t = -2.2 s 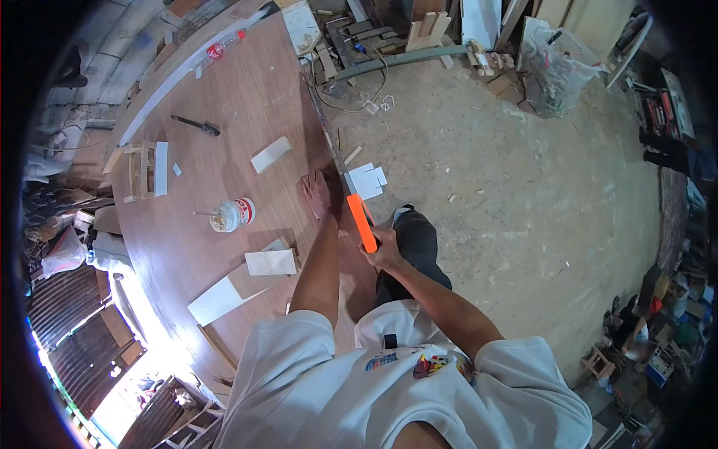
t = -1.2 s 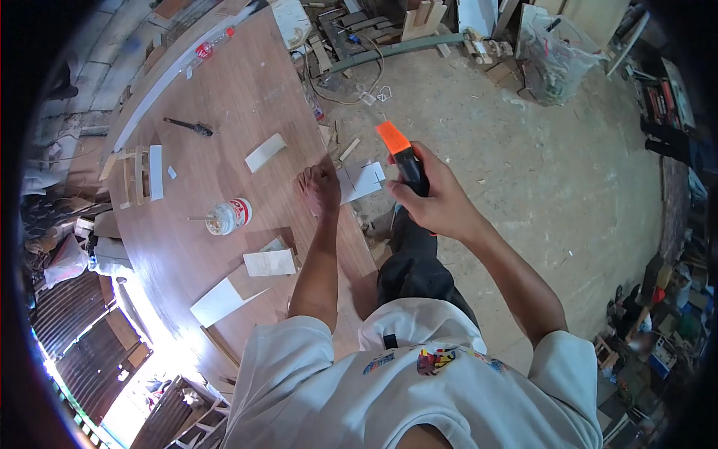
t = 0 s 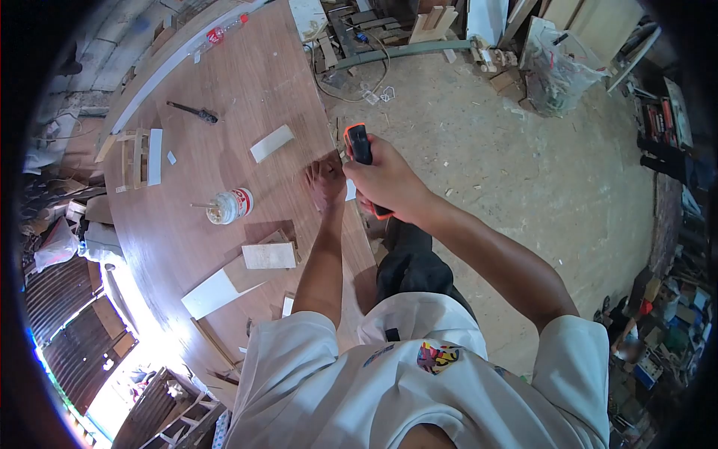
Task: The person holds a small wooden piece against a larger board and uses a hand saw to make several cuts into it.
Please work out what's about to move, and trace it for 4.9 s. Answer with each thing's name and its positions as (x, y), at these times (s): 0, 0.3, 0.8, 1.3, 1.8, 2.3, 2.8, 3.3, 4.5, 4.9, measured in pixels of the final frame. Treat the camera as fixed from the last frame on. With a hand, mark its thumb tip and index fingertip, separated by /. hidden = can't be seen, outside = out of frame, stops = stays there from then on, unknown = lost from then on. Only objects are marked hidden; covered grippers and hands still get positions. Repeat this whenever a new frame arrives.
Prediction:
hand saw with orange and black handle: (352, 137) (347, 149) (354, 151) (348, 143) (353, 124) (353, 142) (361, 162) (352, 156) (422, 142) (425, 138)
white notched wooden piece: (350, 191) (350, 195) (353, 194) (355, 193) (359, 188) (358, 193) (362, 188) (372, 167) (362, 176) (363, 177)
right hand: (347, 167)/(350, 157) (343, 170)/(344, 164) (351, 177)/(353, 172) (344, 158)/(344, 156) (346, 145)/(352, 140) (344, 158)/(345, 157) (344, 143)/(345, 144) (360, 192)/(360, 189) (420, 207)/(421, 197) (421, 197)/(427, 167)

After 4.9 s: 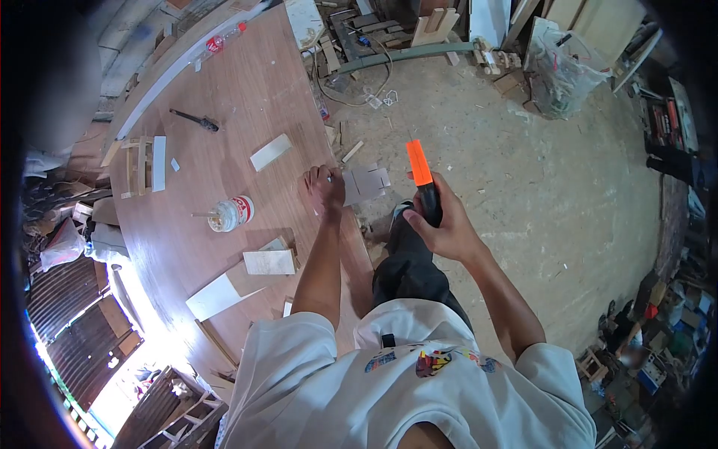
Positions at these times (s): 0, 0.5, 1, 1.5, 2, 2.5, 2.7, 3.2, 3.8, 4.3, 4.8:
hand saw with orange and black handle: (415, 150) (364, 165) (358, 167) (347, 187) (345, 158) (343, 151) (333, 138) (337, 146) (345, 150) (349, 160) (354, 150)
white notched wooden piece: (360, 185) (354, 191) (355, 189) (355, 191) (352, 198) (348, 200) (347, 201) (347, 199) (351, 198) (350, 201) (356, 198)
right hand: (411, 210)/(418, 180) (370, 211)/(371, 194) (359, 214)/(361, 193) (349, 239)/(355, 218) (334, 182)/(338, 176) (332, 179)/(336, 174) (326, 174)/(330, 168) (327, 173)/(330, 167) (338, 174)/(342, 171) (341, 174)/(342, 173) (338, 163)/(348, 169)

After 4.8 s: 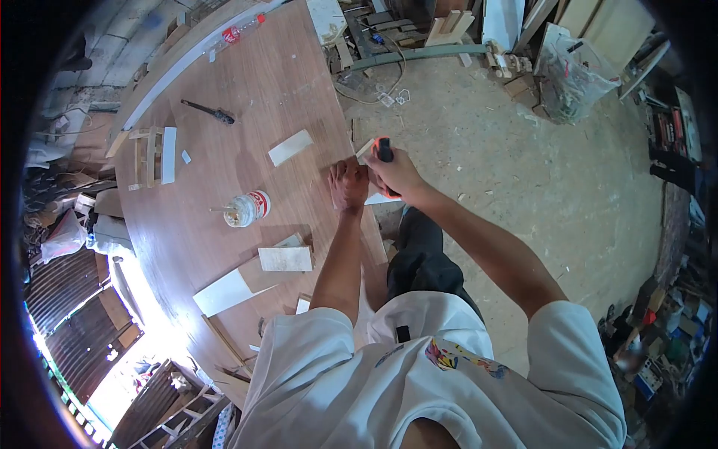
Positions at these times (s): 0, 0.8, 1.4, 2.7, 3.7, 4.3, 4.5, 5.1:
hand saw with orange and black handle: (381, 150) (377, 163) (383, 140) (382, 189) (479, 179) (474, 198) (457, 205) (407, 223)
white notched wooden piece: (376, 196) (395, 173) (377, 188) (387, 176) (378, 179) (373, 182) stops
right hand: (364, 162)/(375, 169) (378, 193)/(388, 183) (379, 154)/(385, 152) (383, 235)/(386, 228) (474, 231)/(476, 225) (470, 249)/(478, 234) (456, 273)/(466, 251) (415, 296)/(419, 272)

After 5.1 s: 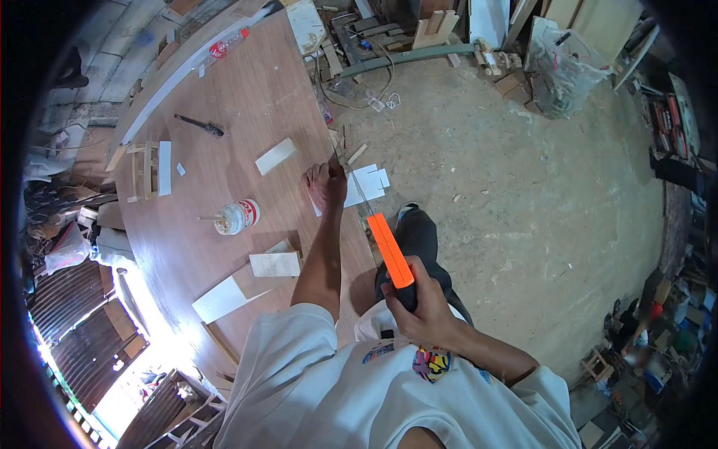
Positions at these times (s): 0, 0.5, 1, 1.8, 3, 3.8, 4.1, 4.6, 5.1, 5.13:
hand saw with orange and black handle: (377, 222) (353, 182) (344, 150) (347, 168) (353, 181) (357, 189) (357, 190) (358, 183) (351, 157) (350, 156)
white notched wooden piece: (358, 187) (373, 180) (351, 202) (357, 191) (366, 184) (369, 185) (369, 185) (371, 184) (359, 188) (359, 188)
right hand: (388, 296)/(391, 271) (348, 232)/(356, 213) (344, 175)/(344, 176) (327, 150)/(326, 153) (356, 226)/(357, 219) (357, 235)/(361, 227) (359, 235)/(362, 230) (360, 228)/(361, 225) (330, 136)/(331, 139) (330, 136)/(331, 139)

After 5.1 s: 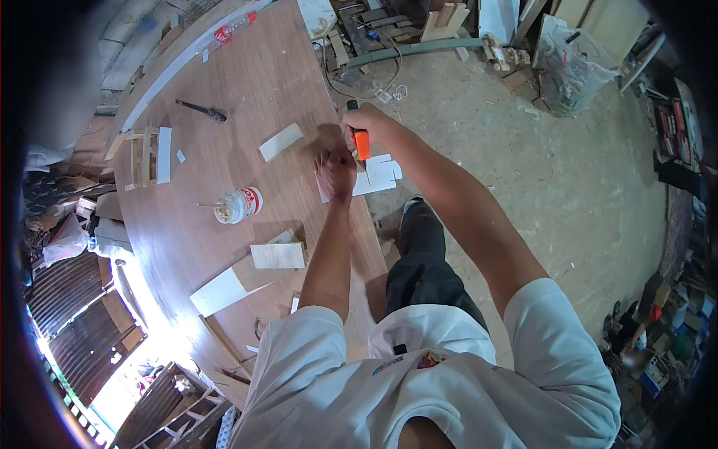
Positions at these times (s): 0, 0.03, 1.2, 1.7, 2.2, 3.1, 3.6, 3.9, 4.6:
hand saw with orange and black handle: (361, 144) (360, 142) (365, 185) (367, 172) (361, 153) (374, 182) (364, 134) (381, 183) (374, 140)
right hand: (340, 121)/(341, 124) (339, 122)/(341, 125) (362, 228)/(367, 225) (370, 216)/(373, 217) (334, 131)/(343, 135) (370, 224)/(373, 223) (355, 143)/(364, 148) (370, 218)/(381, 225) (372, 143)/(383, 141)

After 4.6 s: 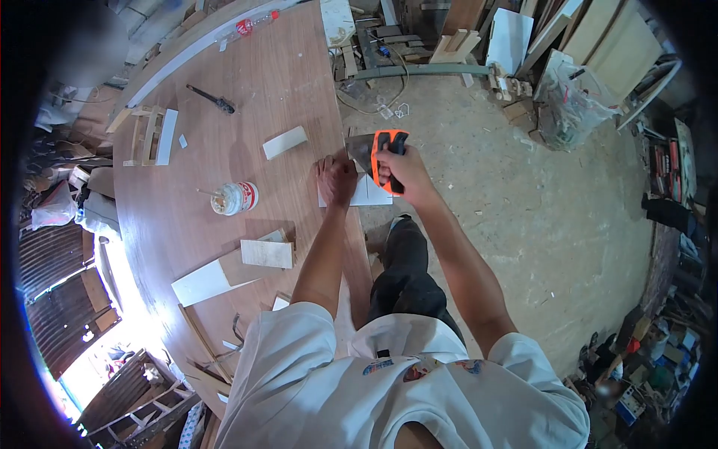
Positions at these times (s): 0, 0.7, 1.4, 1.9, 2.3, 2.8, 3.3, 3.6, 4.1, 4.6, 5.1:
hand saw with orange and black handle: (377, 152) (421, 186) (449, 204) (407, 159) (413, 135) (472, 160) (480, 140) (482, 132) (506, 130) (518, 130) (499, 136)
white notched wooden piece: (365, 192) (365, 189) (366, 190) (369, 188) (369, 172) (363, 165) (397, 171) (412, 182) (435, 160) (443, 155) (432, 150)
left hand: (347, 162)/(344, 164) (346, 161)/(341, 167) (345, 163)/(341, 169) (357, 173)/(350, 169) (348, 188)/(342, 172) (351, 174)/(352, 157) (391, 185)/(369, 172) (408, 194)/(393, 176) (431, 214)/(402, 150) (437, 203)/(406, 143) (436, 201)/(399, 143)
right hand: (375, 154)/(385, 154) (404, 227)/(409, 234) (437, 225)/(444, 229) (389, 181)/(400, 180) (403, 169)/(406, 159) (464, 197)/(465, 187) (471, 184)/(470, 163) (471, 180)/(469, 156) (488, 177)/(488, 154) (475, 175)/(492, 149) (478, 179)/(481, 165)

